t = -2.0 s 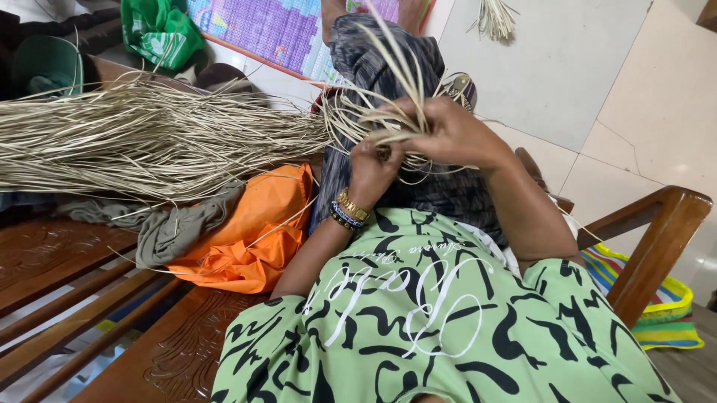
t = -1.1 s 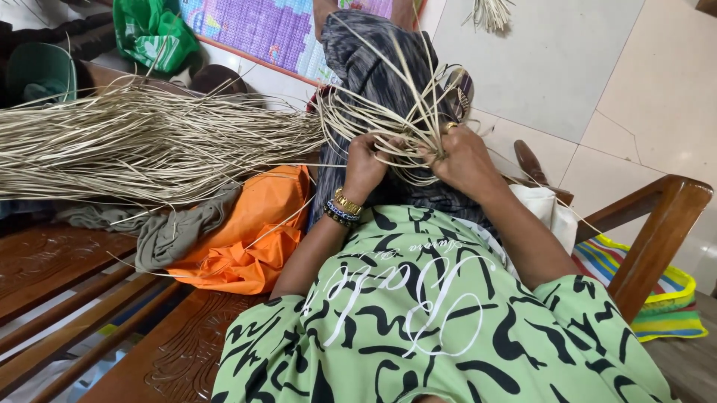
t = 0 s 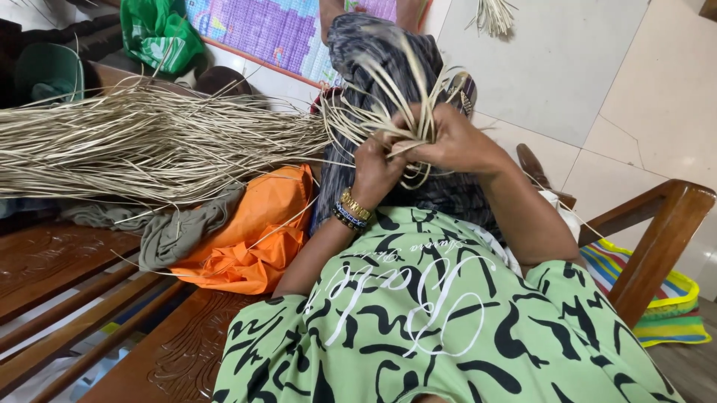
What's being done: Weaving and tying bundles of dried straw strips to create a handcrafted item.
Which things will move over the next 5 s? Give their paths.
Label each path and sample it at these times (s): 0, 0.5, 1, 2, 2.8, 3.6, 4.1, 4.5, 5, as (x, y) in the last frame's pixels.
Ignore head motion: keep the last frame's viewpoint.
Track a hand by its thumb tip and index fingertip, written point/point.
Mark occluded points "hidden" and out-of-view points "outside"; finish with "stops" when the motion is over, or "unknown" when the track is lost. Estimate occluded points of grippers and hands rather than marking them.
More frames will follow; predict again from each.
left hand: (408, 148)/(404, 143) (403, 147)/(399, 142) (407, 141)/(407, 145) (411, 145)/(398, 134) (408, 138)/(411, 129) (411, 137)/(413, 136) (301, 34)/(318, 42) (301, 79)/(278, 88) (408, 142)/(404, 141)
right hand: (391, 151)/(384, 144) (418, 143)/(413, 144) (424, 155)/(432, 150) (436, 137)/(438, 131) (445, 159)/(506, 65) (393, 171)/(414, 155) (419, 163)/(416, 167) (410, 164)/(418, 163) (412, 164)/(419, 158)

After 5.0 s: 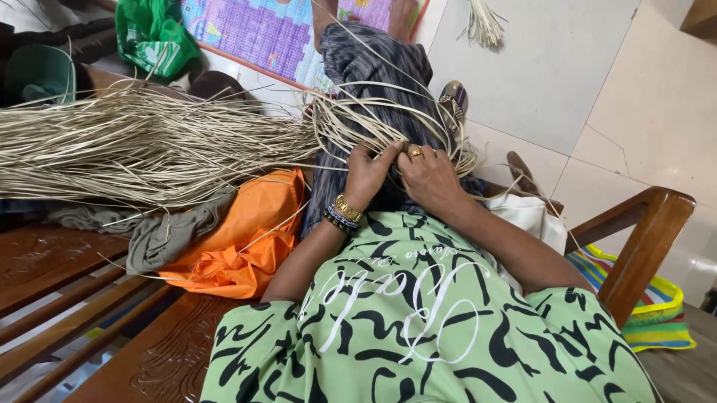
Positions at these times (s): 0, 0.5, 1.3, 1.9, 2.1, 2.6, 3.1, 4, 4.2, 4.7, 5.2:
partly woven straw bundle: (397, 141) (403, 148) (391, 145) (386, 139) (387, 143) (391, 149) (377, 150) (386, 152) stops
left hand: (398, 149)/(394, 148) (400, 147)/(402, 146) (399, 141)/(394, 137) (389, 132)/(389, 136) (388, 130)/(385, 138) (404, 144)/(384, 127) (158, 100)/(117, 121) (372, 158)/(371, 152) (367, 164)/(371, 155) (377, 164)/(370, 166) (373, 156)/(372, 156)
right hand: (402, 170)/(409, 164) (464, 164)/(470, 168) (398, 134)/(394, 129) (396, 141)/(393, 135) (394, 144)/(393, 139) (395, 147)/(394, 143) stops

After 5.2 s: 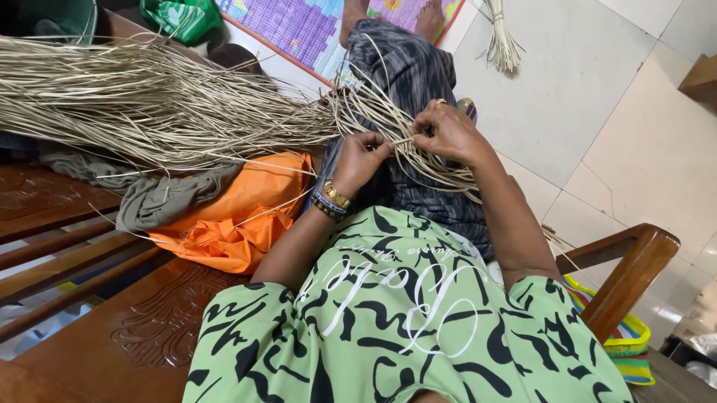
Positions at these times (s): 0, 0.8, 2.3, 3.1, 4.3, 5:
partly woven straw bundle: (406, 141) (399, 133) (397, 128) (402, 130) (403, 127) (402, 123)
left hand: (394, 146)/(393, 146) (398, 148)/(396, 146) (405, 141)/(400, 146) (404, 137)/(404, 146) (410, 145)/(407, 147) (413, 142)/(410, 140)
right hand: (412, 141)/(416, 138) (399, 152)/(400, 146) (401, 149)/(404, 142) (403, 156)/(410, 151) (404, 133)/(401, 141) (405, 133)/(410, 120)

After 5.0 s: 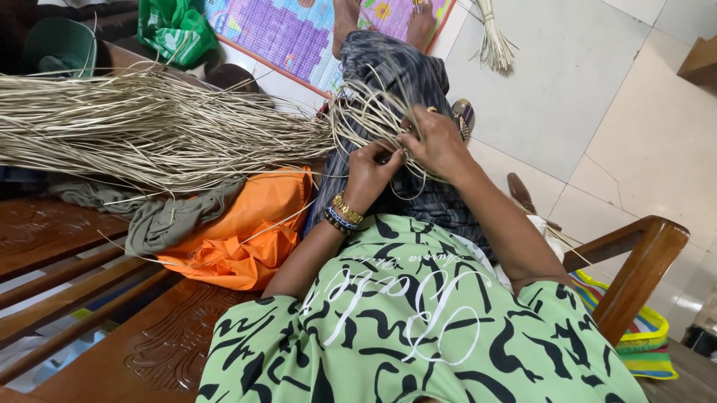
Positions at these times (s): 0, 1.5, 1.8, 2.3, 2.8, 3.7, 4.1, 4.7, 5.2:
partly woven straw bundle: (397, 132) (404, 137) (403, 140) (412, 141) (414, 146) (406, 137) (415, 146) stops
left hand: (408, 151)/(405, 149) (412, 161)/(408, 162) (412, 156)/(404, 157) (409, 152)/(410, 159) (413, 155)/(412, 157) (413, 156)/(411, 155) (415, 159)/(417, 157) (420, 164)/(417, 165) (421, 166)/(420, 162)
right hand: (401, 141)/(405, 129) (408, 149)/(402, 146) (400, 149)/(398, 142) (416, 161)/(423, 165) (418, 179)/(420, 175) (413, 154)/(416, 142) (423, 171)/(427, 169) (420, 177)/(433, 185) (420, 158)/(419, 160)

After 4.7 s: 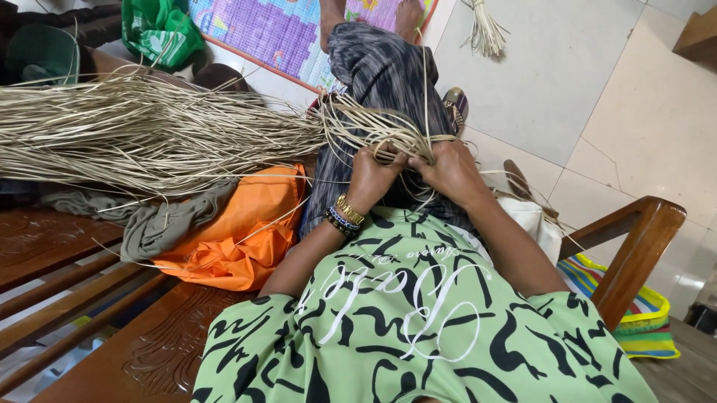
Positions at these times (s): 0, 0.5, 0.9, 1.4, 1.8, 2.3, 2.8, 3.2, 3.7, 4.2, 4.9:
left hand: (409, 156)/(407, 157) (409, 158)/(409, 155) (405, 155)/(403, 153) (412, 159)/(408, 157) (412, 159)/(408, 159) (410, 156)/(410, 155) (413, 158)/(413, 157) (416, 166)/(413, 164) (411, 158)/(415, 146) (413, 148)/(416, 147) (322, 57)/(333, 61)
right hand: (410, 169)/(423, 177) (408, 150)/(407, 153) (408, 138)/(403, 135) (413, 170)/(426, 177) (402, 150)/(406, 155) (403, 141)/(409, 145) (423, 167)/(436, 167) (415, 154)/(410, 149) (447, 148)/(512, 99) (391, 199)/(412, 147) (412, 151)/(417, 154)

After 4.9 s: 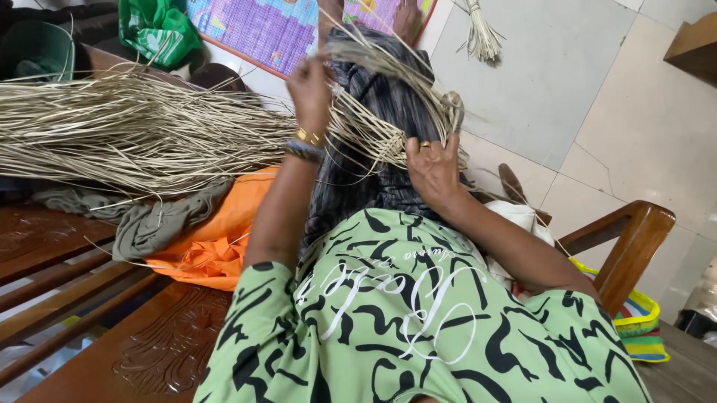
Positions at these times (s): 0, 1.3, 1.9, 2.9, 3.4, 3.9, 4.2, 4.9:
partly woven straw bundle: (394, 143) (398, 140) (387, 133) (370, 134) (369, 139) stops
left hand: (320, 56)/(331, 60) (388, 134)/(383, 145) (395, 135)/(390, 131) (383, 121)/(368, 117) outside/(276, 10) (257, 31)/(249, 56) (302, 147)/(303, 147) (309, 150)/(306, 152)
right hand: (408, 150)/(413, 154) (473, 218)/(495, 176) (395, 129)/(398, 128) (380, 162)/(375, 124) (379, 158)/(371, 127) stops

